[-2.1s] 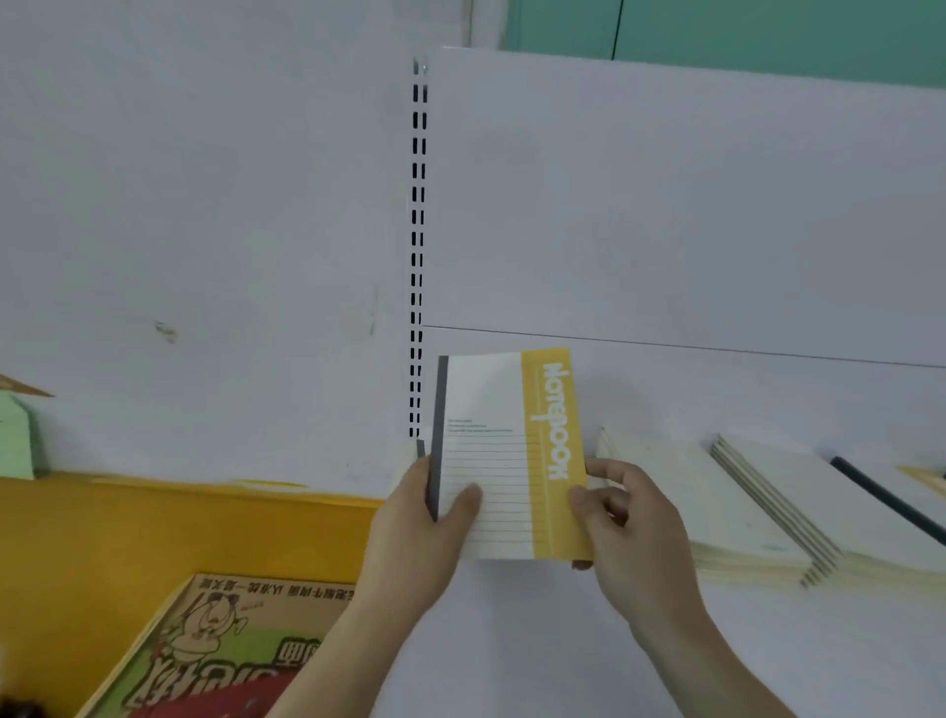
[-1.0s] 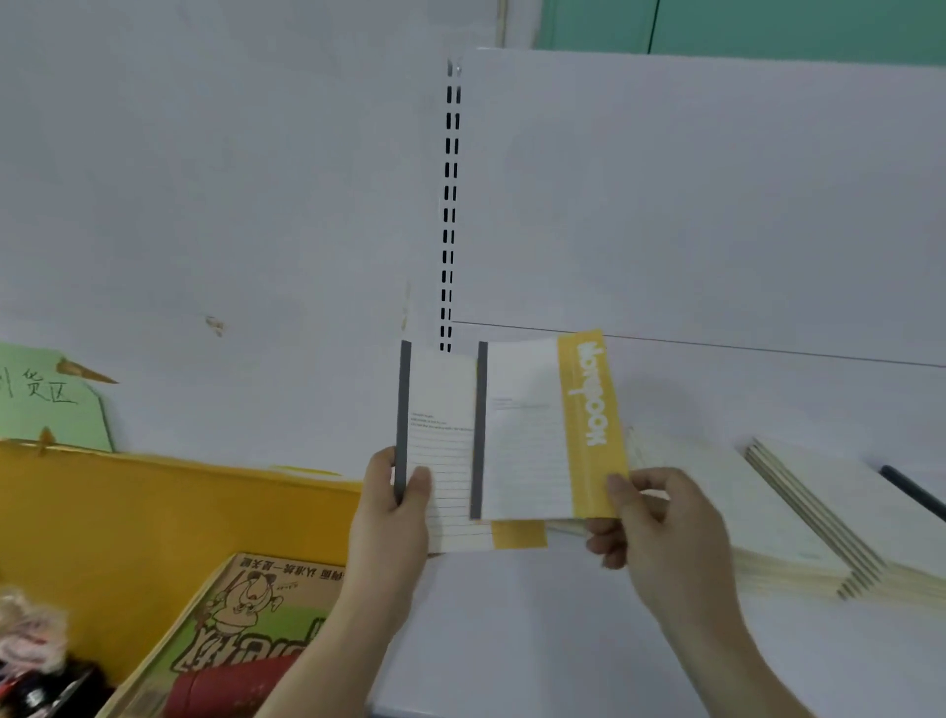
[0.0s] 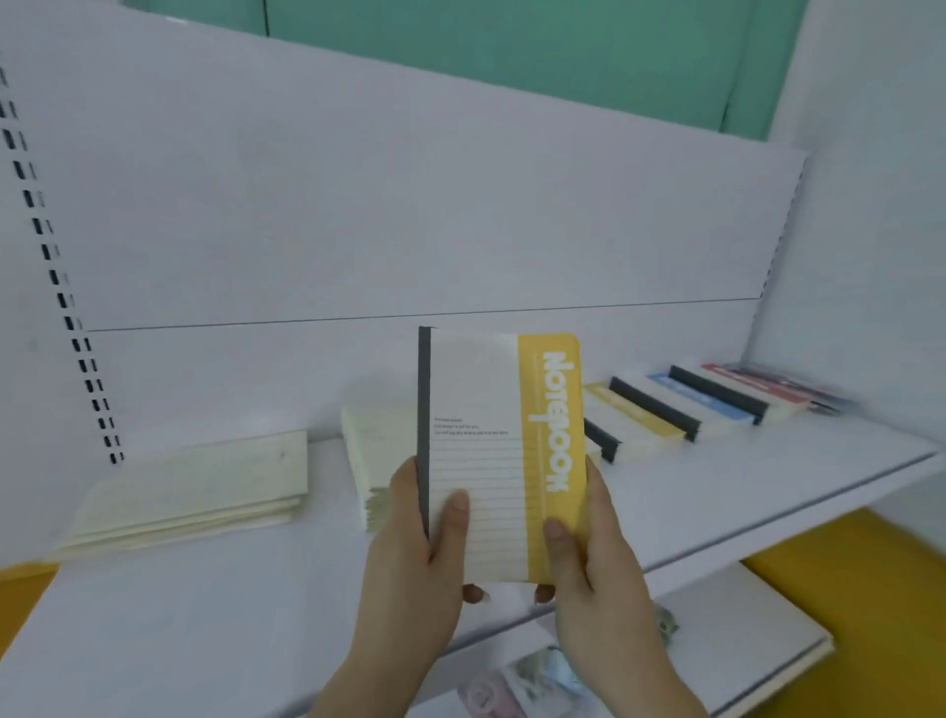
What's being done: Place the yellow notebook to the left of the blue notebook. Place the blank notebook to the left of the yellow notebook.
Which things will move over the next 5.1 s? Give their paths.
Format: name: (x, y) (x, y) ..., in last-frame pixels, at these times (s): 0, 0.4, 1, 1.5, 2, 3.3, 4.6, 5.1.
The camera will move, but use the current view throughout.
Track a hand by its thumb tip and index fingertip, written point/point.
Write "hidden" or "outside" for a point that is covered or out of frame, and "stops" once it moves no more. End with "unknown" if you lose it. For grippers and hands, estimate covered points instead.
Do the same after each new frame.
yellow and white notebook: (503, 456) (677, 444) (651, 411) (614, 416) (602, 418) (613, 416) stops
blank cream notebook: (192, 481) (192, 481) (192, 481) (192, 481) (192, 481) (192, 481) (188, 478) (105, 473)
left hand: (458, 495)/(443, 453) (682, 462)/(653, 409) (689, 459)/(636, 387) (642, 438)/(599, 434) (630, 448)/(597, 435) (567, 471)/(544, 460) (188, 452)/(202, 473) outside
right hand: (550, 509)/(576, 443) (744, 525)/(766, 438) (722, 454)/(696, 407) (680, 432)/(643, 400) (668, 437)/(645, 420) (609, 476)/(580, 455) (236, 484)/(261, 496) (208, 513)/(245, 465)

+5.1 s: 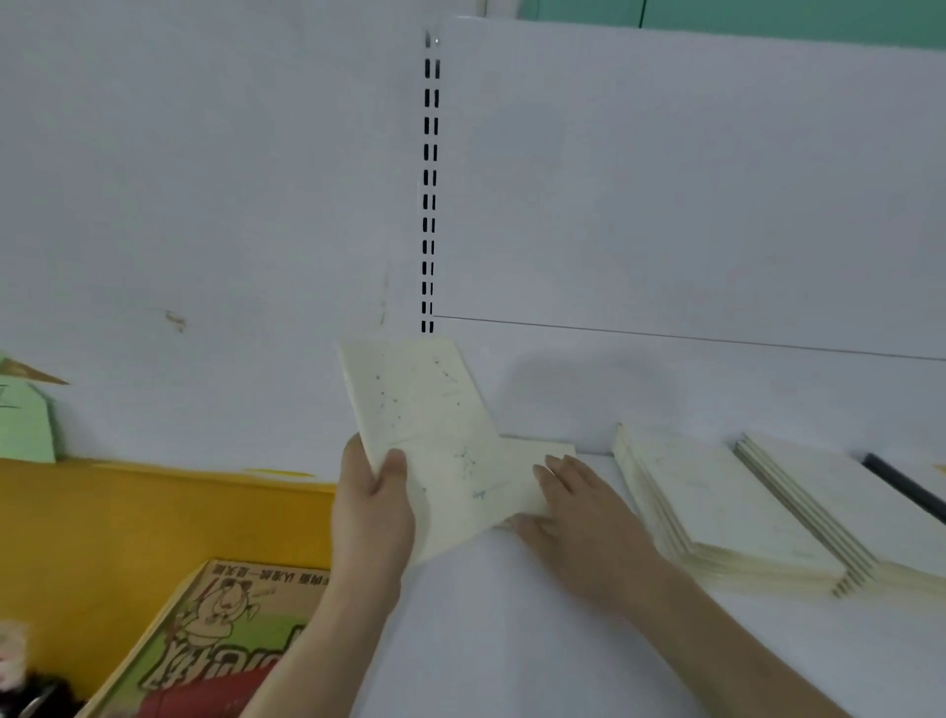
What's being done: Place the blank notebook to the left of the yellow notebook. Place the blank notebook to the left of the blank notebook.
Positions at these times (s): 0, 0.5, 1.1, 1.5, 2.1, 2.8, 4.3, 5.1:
blank cream notebook: (429, 441) (399, 445) (470, 406) hidden hidden hidden hidden hidden
blank cream notebook: (529, 471) (524, 405) (563, 476) (737, 499) (918, 505) (861, 509) (857, 495) (857, 495)
blank cream notebook: hidden (468, 477) (468, 477) (468, 477) (468, 477) (468, 477) (491, 453) (404, 414)
left hand: (390, 444)/(398, 426) (356, 442)/(370, 420) (504, 454)/(514, 439) (680, 466)/(697, 449) (862, 471)/(824, 476) (813, 465)/(801, 489) (483, 450)/(447, 446) (359, 418)/(374, 419)
right hand: (519, 511)/(537, 467) (568, 416)/(567, 428) (622, 479)/(636, 431) (831, 500)/(806, 474) outside (922, 495)/(945, 522) (550, 506)/(549, 490) (531, 503)/(492, 460)

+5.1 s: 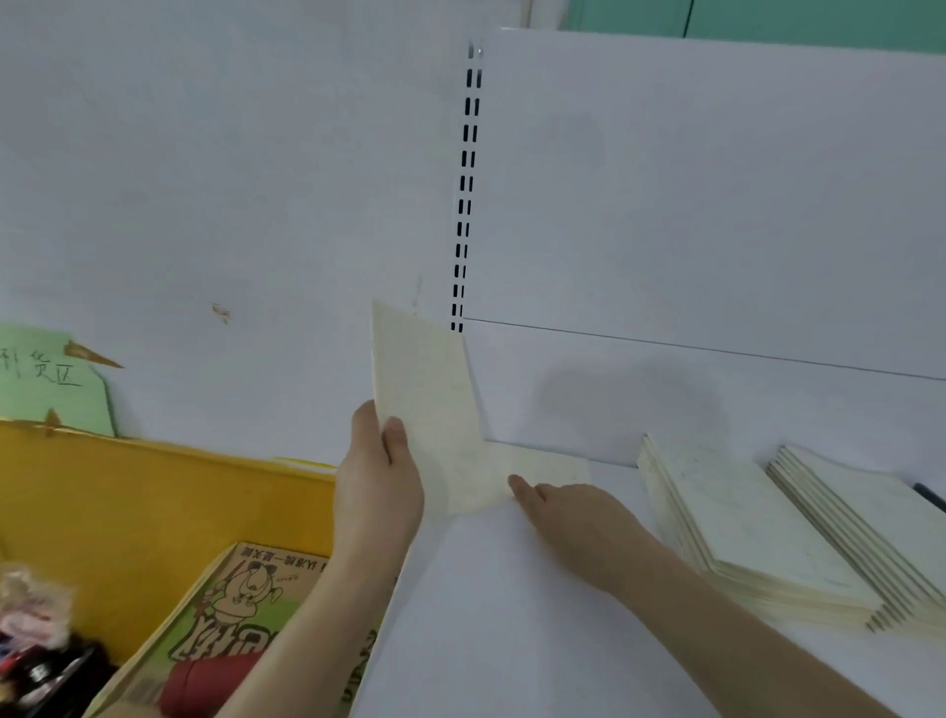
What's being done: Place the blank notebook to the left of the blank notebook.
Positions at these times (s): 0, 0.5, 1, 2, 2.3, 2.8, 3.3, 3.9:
blank cream notebook: (430, 412) (425, 418) (519, 379) hidden hidden hidden hidden hidden
blank cream notebook: (525, 474) (521, 404) (593, 412) (765, 503) (759, 514) (765, 513) (757, 511) (778, 513)
left hand: (388, 413)/(402, 414) (384, 422)/(396, 400) (566, 414)/(544, 386) (703, 461)/(692, 478) (727, 480)/(681, 469) (771, 593)/(706, 477) (738, 606)/(707, 475) (798, 578)/(738, 503)
right hand: (552, 508)/(515, 463) (554, 424)/(555, 424) (611, 509)/(581, 442) (813, 584)/(796, 536) (812, 601)/(798, 534) (822, 619)/(788, 507) (816, 631)/(777, 511) (905, 602)/(881, 509)

